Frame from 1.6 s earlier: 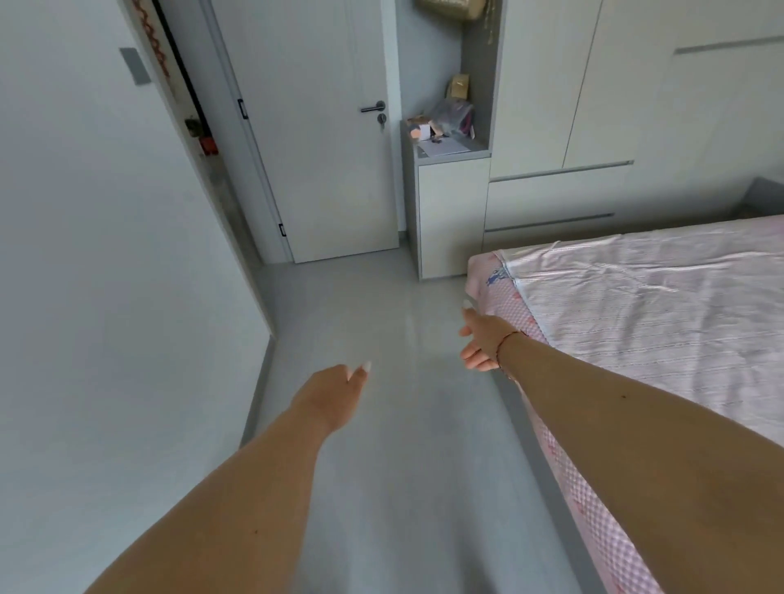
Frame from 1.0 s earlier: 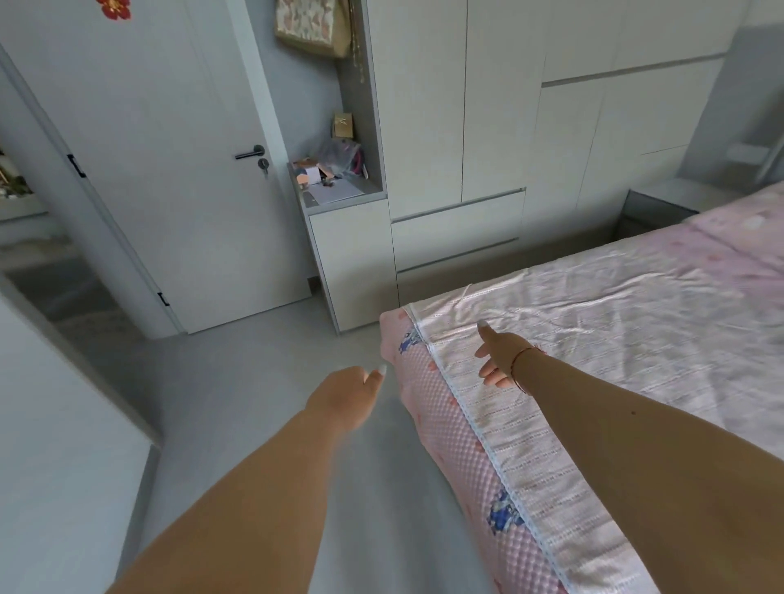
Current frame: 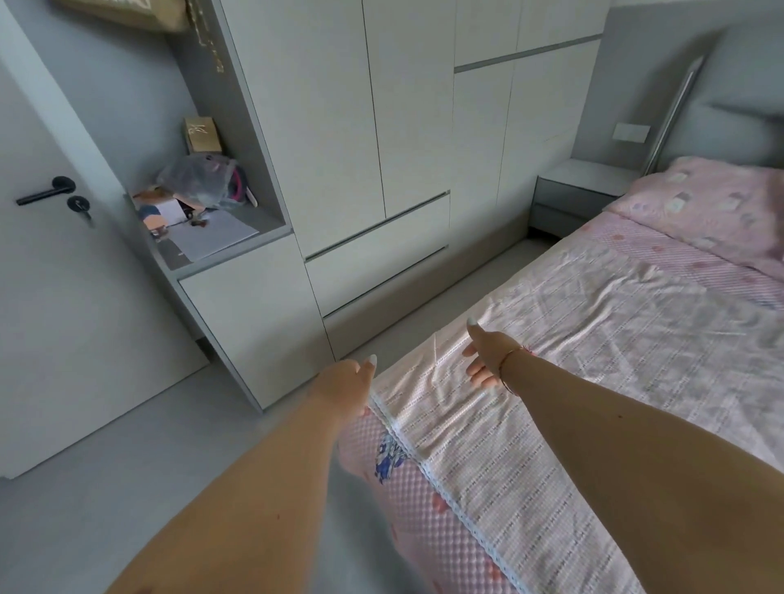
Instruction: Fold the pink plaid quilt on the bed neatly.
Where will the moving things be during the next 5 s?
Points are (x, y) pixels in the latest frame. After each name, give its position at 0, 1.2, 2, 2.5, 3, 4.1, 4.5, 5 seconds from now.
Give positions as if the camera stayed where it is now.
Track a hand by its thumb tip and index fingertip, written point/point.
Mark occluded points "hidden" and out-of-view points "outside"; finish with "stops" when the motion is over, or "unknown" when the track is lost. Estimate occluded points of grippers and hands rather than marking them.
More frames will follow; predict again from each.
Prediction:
pink plaid quilt: (612, 355) (492, 337) (492, 343) (490, 339) (488, 336) (468, 304) (466, 307) (463, 299)
left hand: (372, 353)/(366, 393) (362, 382)/(362, 382) (349, 382)/(349, 391) unknown
right hand: (467, 318)/(462, 358) (423, 352)/(421, 374) (418, 356)/(414, 373) (412, 355)/(411, 376) (424, 360)/(424, 369) (366, 308)/(364, 314) (358, 309)/(355, 312) (363, 317)/(362, 324)

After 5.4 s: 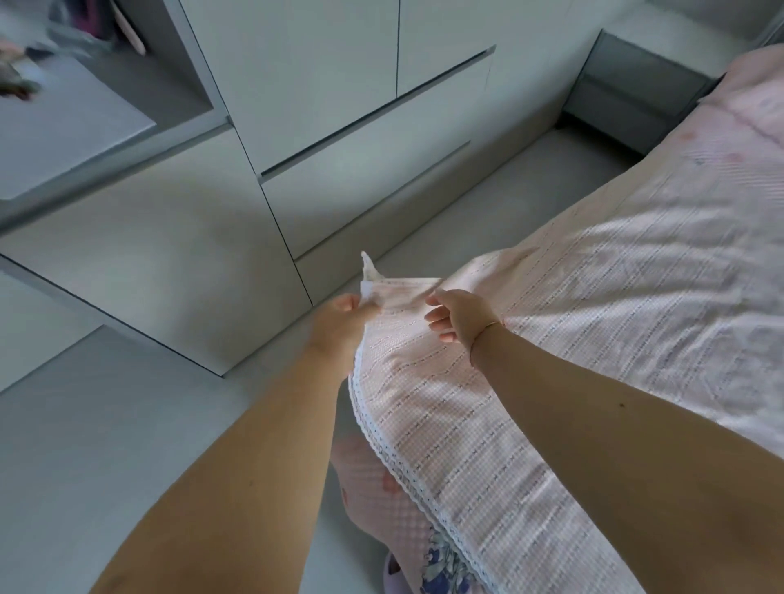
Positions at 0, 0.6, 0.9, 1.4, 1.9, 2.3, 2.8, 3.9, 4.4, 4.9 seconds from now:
pink plaid quilt: (625, 331) outside outside outside outside outside hidden hidden hidden hidden
left hand: (391, 297)/(375, 318) (535, 431)/(532, 440) (669, 568)/(644, 561) outside outside outside unknown
right hand: (435, 294)/(423, 306) (537, 309)/(508, 327) (614, 395)/(581, 386) (749, 525)/(747, 496) outside outside outside unknown

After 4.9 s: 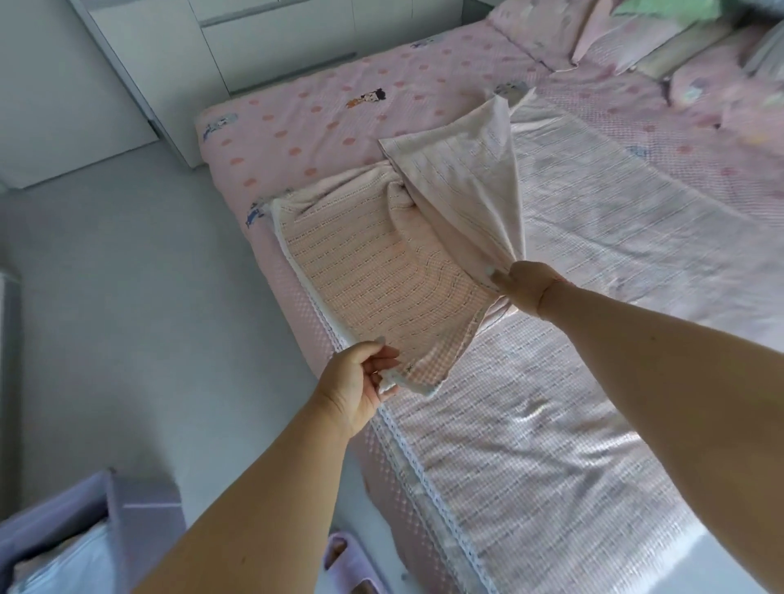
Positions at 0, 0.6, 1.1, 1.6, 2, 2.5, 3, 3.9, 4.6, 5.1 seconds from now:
pink plaid quilt: (539, 331) (627, 441) outside outside outside (552, 335) (552, 335) (547, 348) (526, 334) (536, 328)
left hand: (387, 344)/(397, 355) (480, 494)/(510, 519) outside outside outside (771, 592)/outside (620, 371)/(620, 380) (606, 286)/(582, 285) (686, 253)/(644, 271) outside/(755, 252)
right hand: (489, 266)/(508, 290) (593, 345)/(628, 387) (742, 492)/outside outside outside outside (727, 326)/(712, 359) (671, 246)/(659, 274) (723, 214)/(704, 245) (761, 174)/(743, 199)

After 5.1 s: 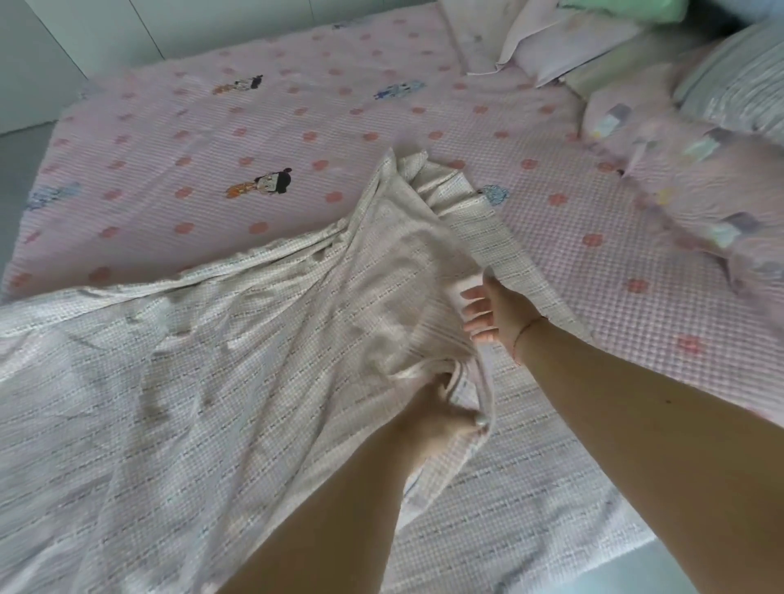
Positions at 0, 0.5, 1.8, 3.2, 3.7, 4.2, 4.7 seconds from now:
pink plaid quilt: (294, 392) (319, 422) (384, 486) (365, 379) (359, 364) (366, 363) (354, 322)
left hand: (495, 423)/(468, 378) (619, 589)/(585, 481) outside (485, 349)/(467, 347) (446, 327)/(429, 321) (376, 278)/(365, 279) (350, 227)/(358, 221)
right hand: (482, 271)/(460, 302) (560, 386)/(524, 418) (727, 525)/(739, 567) (562, 357)/(567, 364) (551, 315)/(573, 327) (409, 291)/(421, 290) (406, 275)/(409, 302)

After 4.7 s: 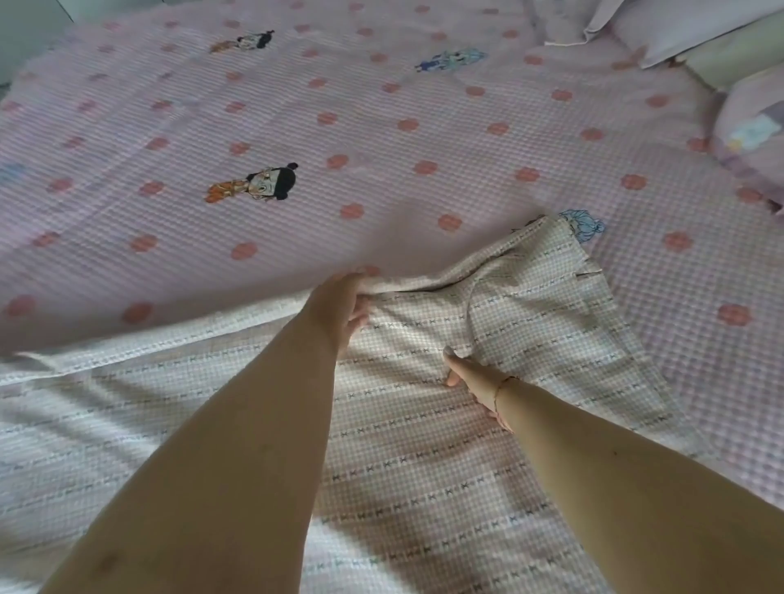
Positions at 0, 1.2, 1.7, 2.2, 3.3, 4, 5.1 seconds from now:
pink plaid quilt: (368, 441) (395, 417) (369, 495) (371, 539) (398, 550) (419, 577) outside
left hand: (372, 275)/(385, 267) (383, 254)/(371, 263) (399, 355)/(380, 386) (411, 481)/(418, 487) (458, 442)/(442, 417) outside outside
right hand: (449, 347)/(448, 381) (448, 338)/(445, 383) (509, 301)/(517, 307) (507, 329)/(540, 308) (682, 443)/(714, 434) outside outside

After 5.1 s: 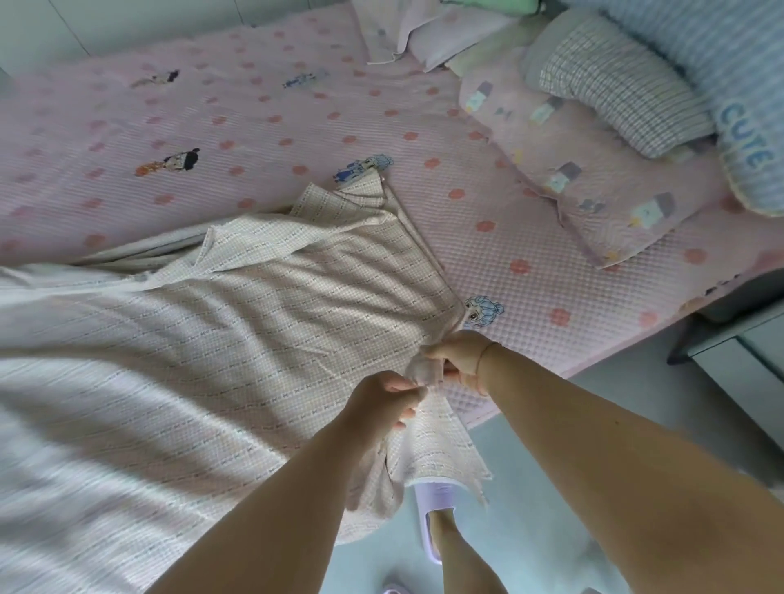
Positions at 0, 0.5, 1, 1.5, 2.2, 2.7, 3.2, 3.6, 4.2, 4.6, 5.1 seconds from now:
pink plaid quilt: (220, 374) (143, 384) (169, 357) (45, 398) outside outside outside (56, 320) (7, 309) outside outside
left hand: (426, 392)/(419, 391) (337, 314)/(340, 331) (303, 310)/(306, 323) (238, 295)/(234, 313) (182, 280)/(173, 311) (220, 285)/(215, 279) (177, 233)/(162, 232) (127, 112)/(77, 119) (109, 150)/(107, 162) outside/(4, 102) outside
right hand: (416, 353)/(422, 357) (324, 269)/(317, 279) (352, 352)/(370, 345) (324, 319)/(331, 345) (216, 281)/(234, 333) (232, 251)/(219, 281) (216, 163)/(244, 183) (156, 127)/(174, 136) (130, 138)/(115, 117) (66, 106)/(79, 107) (59, 110)/(105, 94)

